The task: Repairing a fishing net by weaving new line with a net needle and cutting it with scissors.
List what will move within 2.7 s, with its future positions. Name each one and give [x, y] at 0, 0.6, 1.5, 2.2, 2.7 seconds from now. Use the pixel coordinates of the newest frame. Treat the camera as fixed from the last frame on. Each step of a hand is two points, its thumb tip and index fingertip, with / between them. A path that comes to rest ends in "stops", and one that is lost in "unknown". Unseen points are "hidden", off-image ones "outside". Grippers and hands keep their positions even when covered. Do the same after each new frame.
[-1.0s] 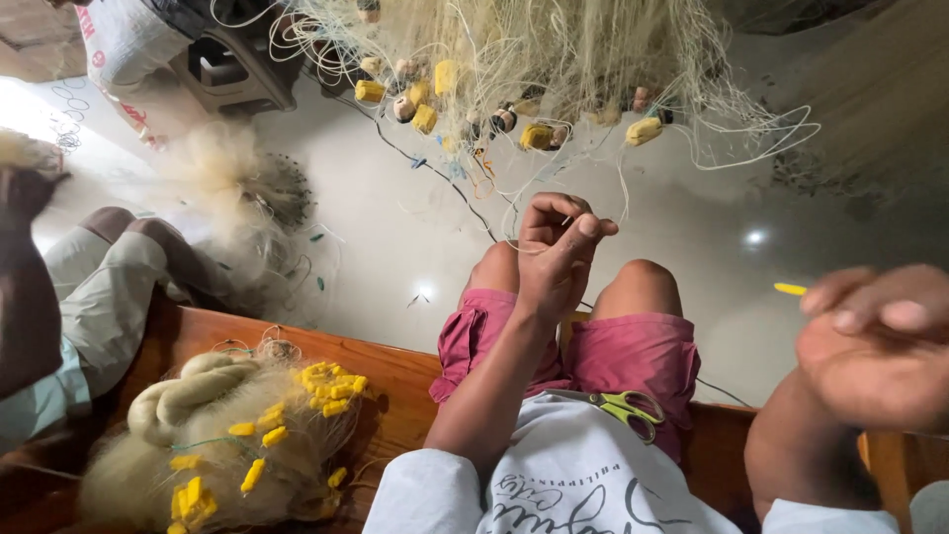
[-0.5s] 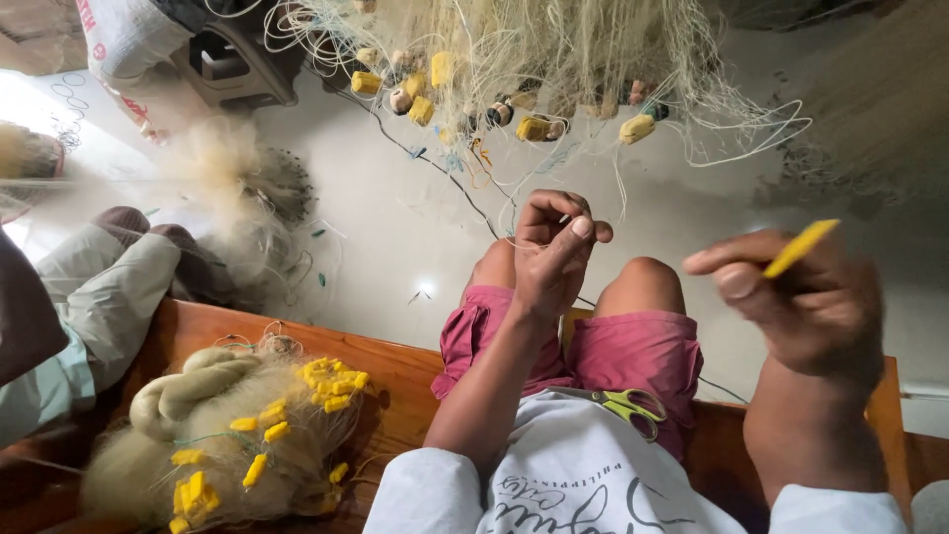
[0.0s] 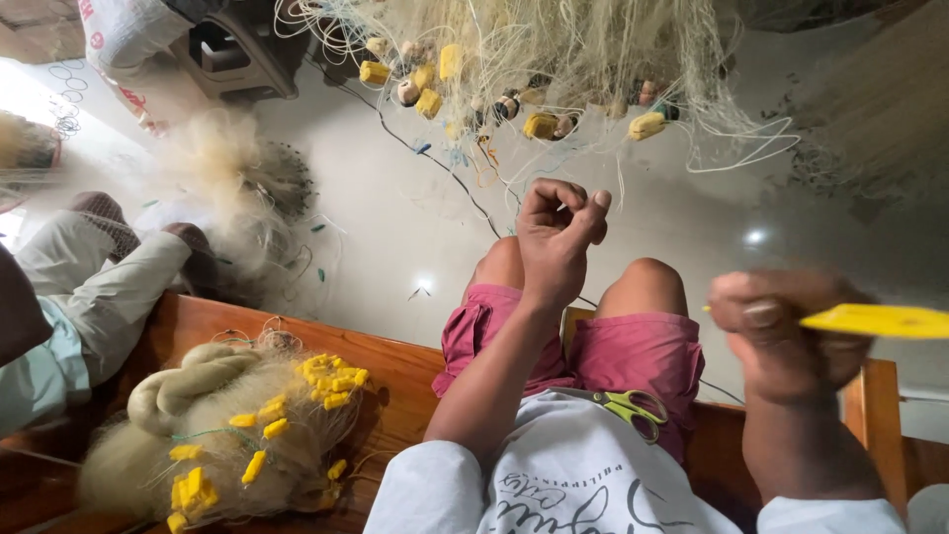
yellow net needle: [867, 320] [673, 208] [868, 299] [896, 356] [747, 370]
left hand: [599, 199]/[572, 211] [566, 201]/[574, 211] [606, 211]/[610, 214] [589, 220]/[594, 218] [585, 216]/[586, 216]
right hand: [749, 308]/[735, 289] [678, 214]/[679, 189] [836, 314]/[824, 288] [876, 380]/[839, 362] [708, 375]/[689, 355]

